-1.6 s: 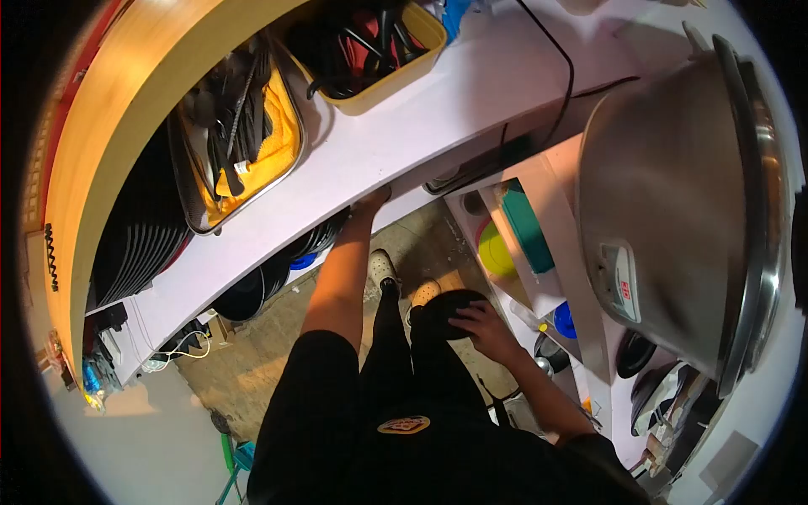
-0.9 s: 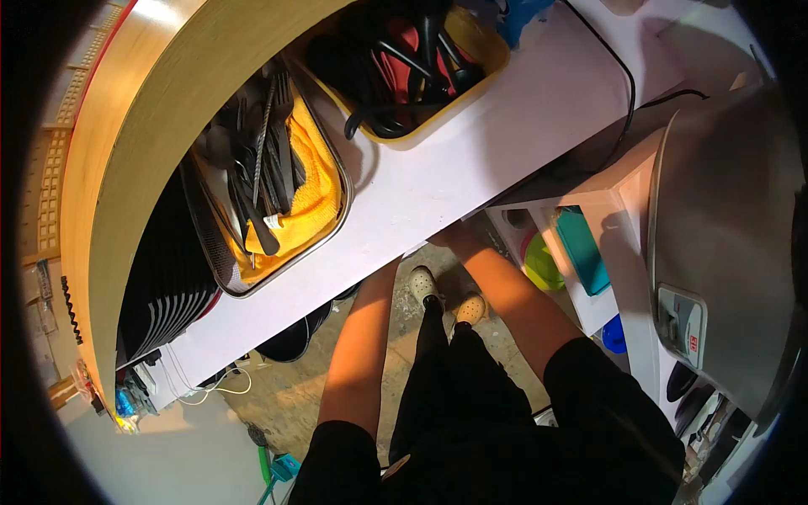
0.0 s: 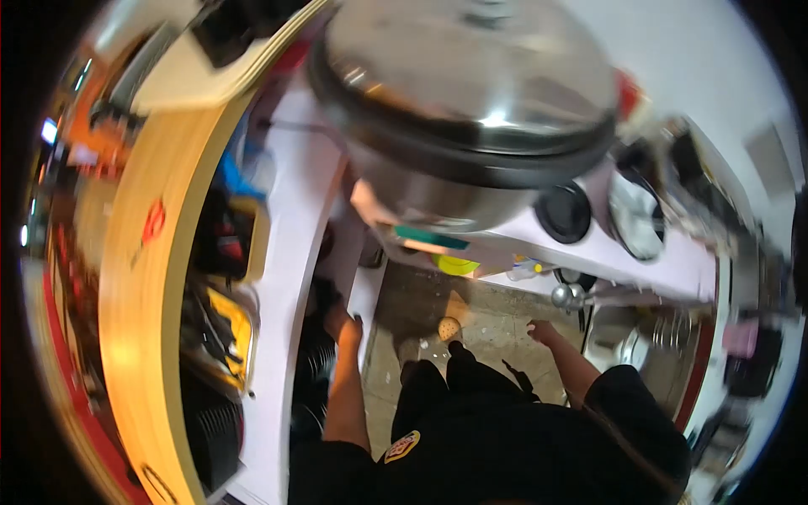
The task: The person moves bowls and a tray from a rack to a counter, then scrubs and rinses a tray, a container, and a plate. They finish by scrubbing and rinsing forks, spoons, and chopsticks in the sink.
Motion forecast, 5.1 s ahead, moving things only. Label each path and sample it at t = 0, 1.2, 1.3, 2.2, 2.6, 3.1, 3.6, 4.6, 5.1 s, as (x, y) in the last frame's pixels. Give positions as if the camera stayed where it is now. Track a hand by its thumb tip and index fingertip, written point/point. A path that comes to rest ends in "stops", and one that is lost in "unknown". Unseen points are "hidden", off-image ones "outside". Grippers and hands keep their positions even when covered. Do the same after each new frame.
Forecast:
left hand: (357, 316)/(340, 299) outside outside outside outside outside outside outside outside
right hand: (525, 332)/(525, 324) outside outside outside outside stops

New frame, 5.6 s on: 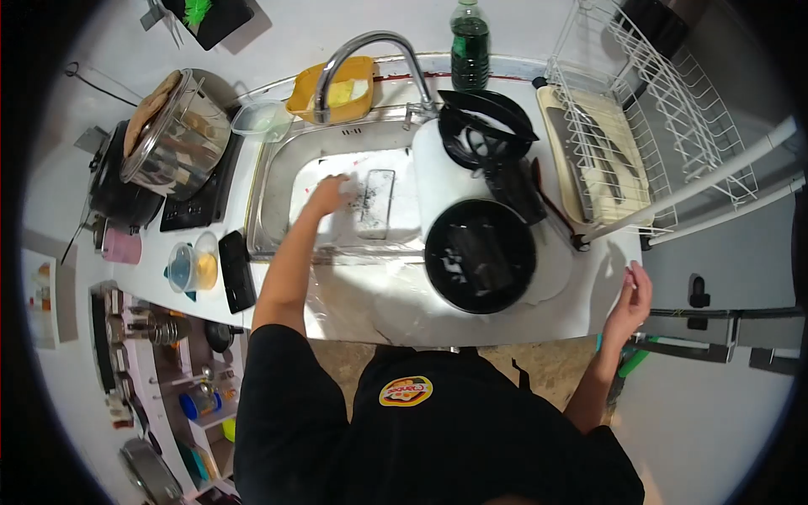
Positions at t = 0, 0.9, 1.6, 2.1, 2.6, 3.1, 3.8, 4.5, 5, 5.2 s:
black divided sauce tray: (375, 203) (385, 179) (390, 163) (397, 183) (403, 193) (374, 168) (395, 160) (376, 150) (386, 143) (390, 155)
yellow and green sponge: (338, 93) (338, 93) (322, 79) (318, 98) (318, 98) (318, 98) (318, 98) (318, 98) (344, 93) (318, 61)
left hand: (353, 198)/(348, 176) (314, 126)/(328, 99) (317, 74)/(320, 73) (388, 124)/(396, 125) (395, 129)/(406, 128) (326, 180)/(341, 166) (349, 172)/(361, 166) (327, 81)/(326, 78) (343, 94)/(336, 92) (316, 60)/(316, 60)
right hand: (632, 277)/(633, 264) (332, 185)/(357, 157) (379, 124)/(371, 132) (411, 145)/(383, 144) (413, 155)/(385, 154) (360, 119)/(334, 133) (380, 132)/(346, 152) (353, 153)/(362, 143) (364, 132)/(376, 122) (360, 134)/(371, 134)

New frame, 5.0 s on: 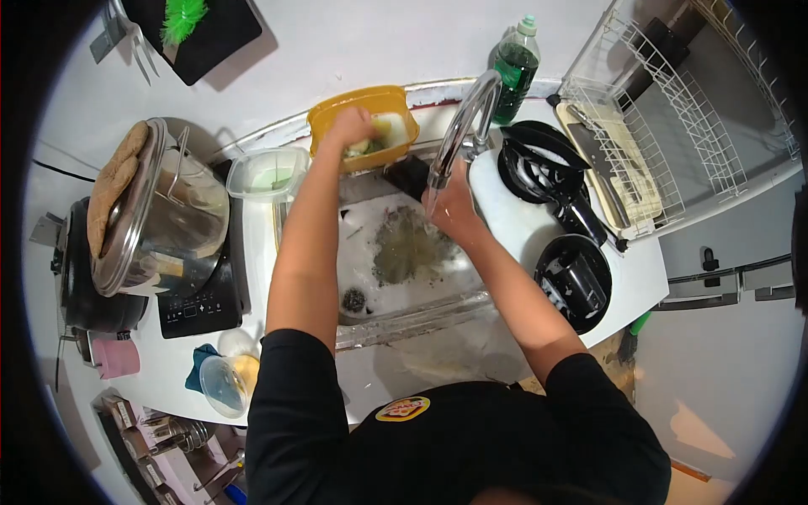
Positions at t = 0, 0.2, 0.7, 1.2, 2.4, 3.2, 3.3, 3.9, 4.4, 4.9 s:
black divided sauce tray: (414, 181) (424, 194) (423, 233) (437, 224) (444, 203) (437, 259) (449, 259) (499, 223) (508, 207) (511, 222)
yellow and green sponge: (374, 131) (356, 95) (415, 176) (413, 199) (432, 238) (378, 220) (429, 226) (379, 134) (372, 134) (347, 123)
left hand: (373, 132)/(364, 131) (355, 94)/(352, 93) (418, 199)/(416, 186) (416, 226)/(420, 218) (439, 263)/(440, 239) (393, 214)/(387, 220) (438, 236)/(426, 236) (389, 113)/(376, 138) (370, 141)/(363, 132) (349, 117)/(333, 121)
right hand: (421, 179)/(426, 164) (424, 183)/(430, 180) (426, 209)/(425, 209) (437, 212)/(441, 202) (462, 179)/(432, 204) (443, 290)/(443, 257) (458, 258)/(444, 248) (487, 255)/(499, 243) (501, 245)/(512, 224) (437, 226)/(445, 227)

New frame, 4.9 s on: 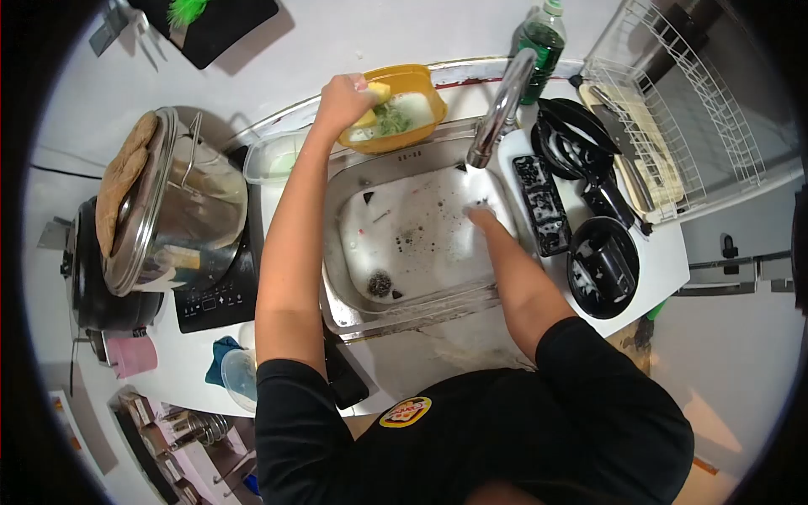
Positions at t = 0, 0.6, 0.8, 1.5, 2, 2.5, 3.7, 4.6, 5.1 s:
yellow and green sponge: (372, 102) (374, 129) (398, 146) (508, 244) (506, 233) (529, 283) (527, 333) (329, 214) (341, 230)
square black plate: (423, 234) (423, 233) (426, 222) (571, 297) (571, 322) (507, 315) (485, 304) (435, 348) (419, 344)
left hand: (374, 96)/(357, 100) (371, 125)/(371, 115) (399, 142)/(397, 119) (504, 241)/(507, 221) (510, 247)/(503, 216) (521, 296)/(516, 259) (517, 356)/(536, 329) (334, 232)/(354, 219) (365, 244)/(335, 213)
right hand: (462, 208)/(470, 209) (453, 195)/(448, 211) (439, 184)/(435, 193) (585, 213)/(581, 185) (631, 247)/(590, 229) (570, 254)/(528, 244) (564, 278)/(545, 262) (477, 265)/(466, 245) (464, 247)/(453, 246)

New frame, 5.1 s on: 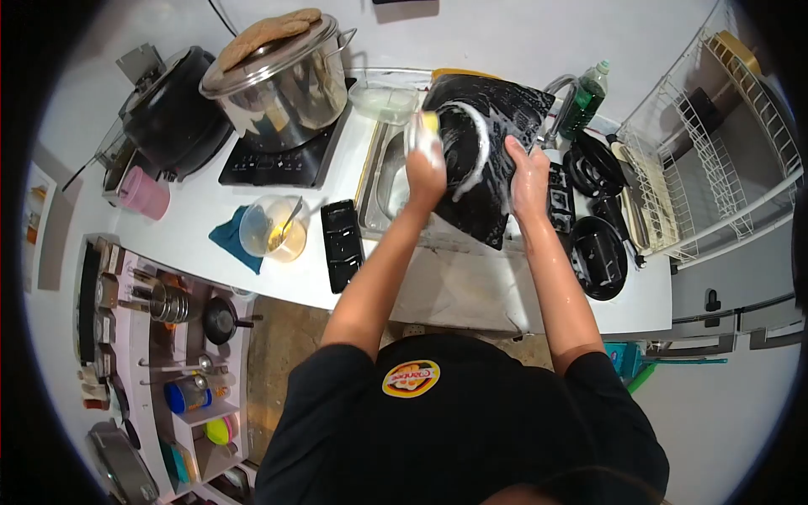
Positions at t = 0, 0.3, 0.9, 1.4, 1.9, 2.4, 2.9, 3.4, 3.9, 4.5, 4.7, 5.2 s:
black divided sauce tray: (342, 245) (342, 245) (342, 245) (342, 245) (342, 245) (348, 236) (339, 229) (309, 229) (312, 225) (305, 236) stops
yellow and green sponge: (428, 126) (438, 109) (462, 169) (466, 149) (450, 170) (341, 237) (328, 238) (299, 238) (290, 239) (315, 176) (414, 168) (506, 139)
square black plate: (477, 154) (472, 168) (485, 182) (486, 217) (498, 235) (458, 263) (373, 267) (322, 254) stops
square black plate: (462, 194) (462, 194) (462, 194) (462, 194) (462, 194) (462, 194) (462, 194) (462, 194) (462, 194) (459, 191) (467, 178) (528, 201)
left hand: (440, 140)/(428, 116) (446, 123)/(442, 101) (459, 164)/(451, 161) (475, 175)/(464, 142) (450, 178)/(453, 160) (368, 253)/(337, 225) (345, 260)/(334, 226) (313, 249)/(305, 219) (308, 235)/(300, 239) (318, 163)/(317, 177) (424, 138)/(424, 145) (512, 145)/(504, 131)
right hand: (512, 136)/(504, 139) (505, 157)/(497, 155) (566, 178)/(522, 192) (554, 199)/(532, 192) (567, 222)/(546, 217) (516, 240)/(500, 242) (417, 254)/(419, 247) (363, 240)/(382, 237) (511, 210)/(516, 209) (490, 177)/(487, 183) (486, 155)/(490, 161) (581, 200)/(569, 192)

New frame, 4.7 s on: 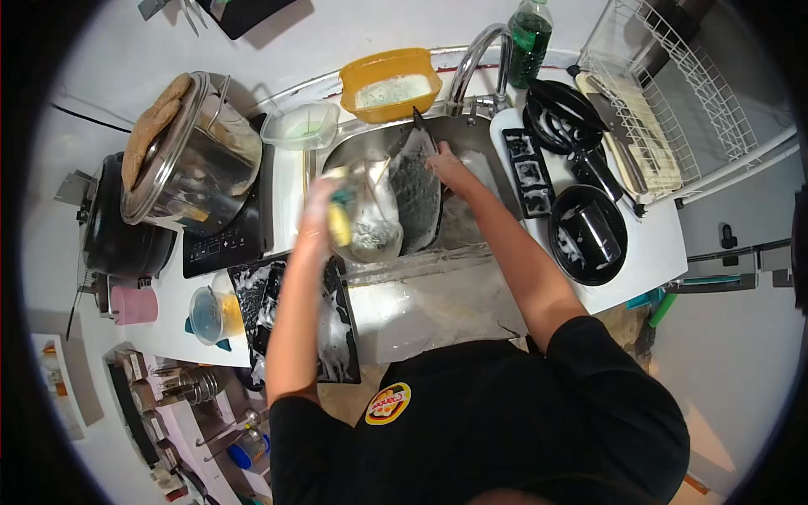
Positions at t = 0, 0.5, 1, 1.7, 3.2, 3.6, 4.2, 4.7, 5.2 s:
black divided sauce tray: (269, 307) (269, 307) (269, 307) (269, 307) (269, 307) (269, 307) (265, 326) (253, 300) (282, 304)
yellow and green sponge: (340, 217) (442, 129) (421, 129) (512, 190) (397, 98) (347, 172) (241, 277) (237, 348) (279, 341)
square black plate: (413, 187) (479, 221) (469, 231) (459, 243) (406, 218) (348, 207) (305, 267) (300, 344) (296, 323)
left hand: (337, 180)/(344, 183) (451, 134)/(436, 118) (425, 127)/(419, 125) (519, 199)/(514, 168) (396, 122)/(371, 80) (376, 188)/(340, 144) (251, 278)/(242, 254) (258, 354)/(238, 321) (293, 343)/(266, 313)
right hand: (426, 152)/(436, 151) (551, 195)/(534, 178) (537, 212)/(518, 198) (528, 263)/(522, 232) (468, 188)/(465, 162) (410, 171)/(413, 144) (411, 267)/(404, 251) (379, 354)/(352, 366) (356, 348)/(329, 350)

